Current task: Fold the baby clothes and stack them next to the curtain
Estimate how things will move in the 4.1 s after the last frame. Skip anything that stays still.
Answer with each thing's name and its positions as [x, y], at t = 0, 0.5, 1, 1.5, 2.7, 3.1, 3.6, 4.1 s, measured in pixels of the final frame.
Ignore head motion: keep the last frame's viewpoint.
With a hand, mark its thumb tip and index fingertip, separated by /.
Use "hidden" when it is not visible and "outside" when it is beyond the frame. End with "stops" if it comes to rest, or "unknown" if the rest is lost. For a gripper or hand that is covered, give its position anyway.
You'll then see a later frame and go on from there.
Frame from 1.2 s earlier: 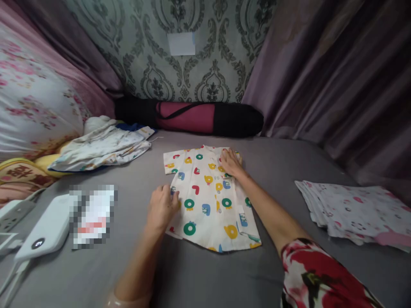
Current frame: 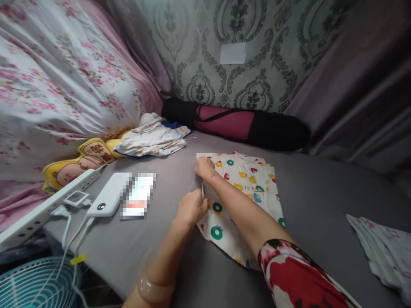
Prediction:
white baby shirt with colorful letters: [239, 205] [243, 213] [249, 213] stops
left hand: [205, 199]/[202, 201] [216, 204]/[216, 207] [235, 215]/[232, 212] [233, 224]/[238, 206] [239, 232]/[234, 210] [238, 239]/[233, 214] [237, 234]/[234, 214] [236, 232]/[235, 213]
right hand: [198, 169]/[197, 164] [235, 160]/[232, 157] [252, 176]/[252, 168] [238, 168]/[238, 160] [223, 161]/[228, 154] [225, 161]/[228, 155] [239, 162]/[242, 157] [254, 163]/[261, 160]

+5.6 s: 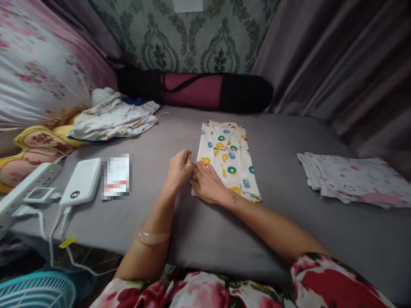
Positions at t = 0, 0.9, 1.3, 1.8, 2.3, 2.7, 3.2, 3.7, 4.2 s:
white baby shirt with colorful letters: [225, 161] [228, 161] [229, 163] [229, 164] [230, 155] [227, 152] stops
left hand: [190, 156]/[194, 154] [224, 195]/[220, 177] [209, 202]/[211, 188] [198, 197]/[207, 195] [201, 176]/[204, 173] [205, 161]/[203, 162] [222, 174]/[224, 160] [221, 174]/[223, 163] [225, 171]/[224, 157]
right hand: [190, 181]/[191, 166] [224, 205]/[221, 186] [252, 204]/[245, 190] [268, 200]/[251, 196] [263, 182]/[253, 179] [255, 168]/[250, 165] [238, 180]/[230, 166] [235, 179]/[225, 169] [230, 173]/[223, 159]

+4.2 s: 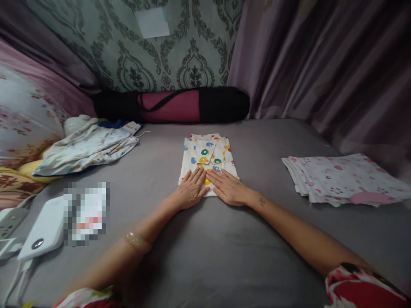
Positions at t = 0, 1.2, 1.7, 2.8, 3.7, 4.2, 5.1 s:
white baby shirt with colorful letters: [208, 165] [208, 166] [208, 168] [210, 173] stops
left hand: [208, 187]/[207, 171] [199, 188]/[196, 173] [194, 200]/[195, 188] [174, 203]/[189, 195] [183, 164]/[185, 167] [186, 160]/[185, 163] [202, 167]/[200, 156]
right hand: [213, 190]/[205, 175] [224, 185]/[219, 171] [229, 202]/[224, 181] [254, 200]/[234, 190] [233, 162]/[233, 167] [231, 160]/[234, 162] [206, 167]/[204, 155]

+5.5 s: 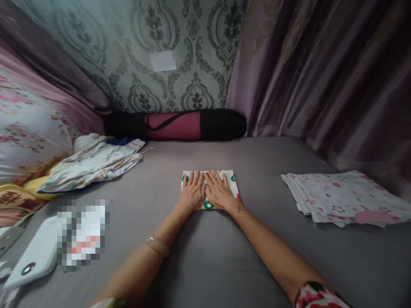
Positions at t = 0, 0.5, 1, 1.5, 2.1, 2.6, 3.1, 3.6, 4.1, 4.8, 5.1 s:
left hand: [205, 185]/[203, 174] [209, 182]/[206, 174] [202, 182]/[195, 172] [195, 182]/[189, 174] [190, 178]/[190, 174] [191, 175]/[192, 170] [200, 181]/[197, 174] [188, 178]/[183, 181] [191, 175]/[185, 170] [179, 176]/[190, 173] [205, 179]/[206, 171]
right hand: [207, 187]/[205, 174] [214, 183]/[213, 172] [220, 182]/[223, 170] [223, 181]/[227, 172] [199, 187]/[206, 175] [195, 186]/[196, 175] [213, 184]/[214, 175] [231, 177]/[234, 178] [230, 175]/[235, 169] [243, 175]/[233, 173] [215, 178]/[215, 168]

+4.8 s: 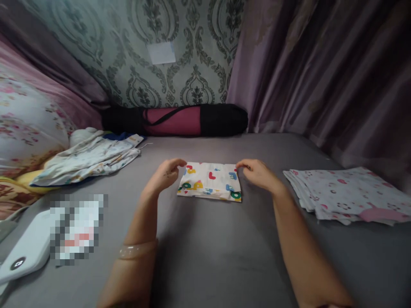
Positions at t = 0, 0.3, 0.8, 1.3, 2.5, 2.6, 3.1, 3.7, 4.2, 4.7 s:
left hand: [177, 170]/[188, 167] [204, 174]/[206, 166] [208, 175]/[206, 166] [207, 173]/[207, 164] [186, 162]/[189, 160] [186, 161]/[189, 159] [193, 166]/[194, 167] [199, 196]/[200, 192] [198, 192]/[201, 192] [212, 180]/[214, 173]
right hand: [244, 170]/[233, 168] [214, 173]/[215, 163] [213, 175]/[214, 165] [212, 174]/[211, 164] [199, 170]/[202, 162] [198, 171]/[201, 162] [211, 175]/[208, 175] [216, 189]/[217, 192] [216, 190]/[217, 193] [218, 184]/[218, 174]

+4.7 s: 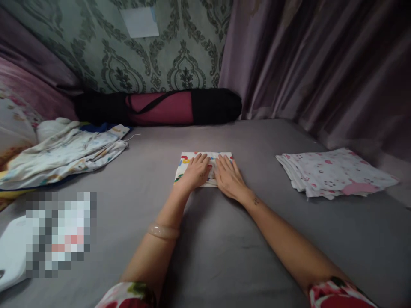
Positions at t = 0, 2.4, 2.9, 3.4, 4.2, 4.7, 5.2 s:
white baby shirt with colorful letters: [206, 169] [340, 163] [337, 169] [337, 168] [334, 170] [327, 171] [331, 173]
left hand: [209, 168]/[210, 162] [323, 162]/[313, 152] [322, 170]/[325, 174] [319, 171]/[321, 173] [320, 172]/[320, 173] unknown
right hand: [215, 173]/[214, 162] [383, 168]/[373, 159] [377, 168]/[365, 160] [375, 170]/[368, 163] [386, 171]/[374, 164] [333, 153]/[333, 152] [332, 155]/[333, 155]

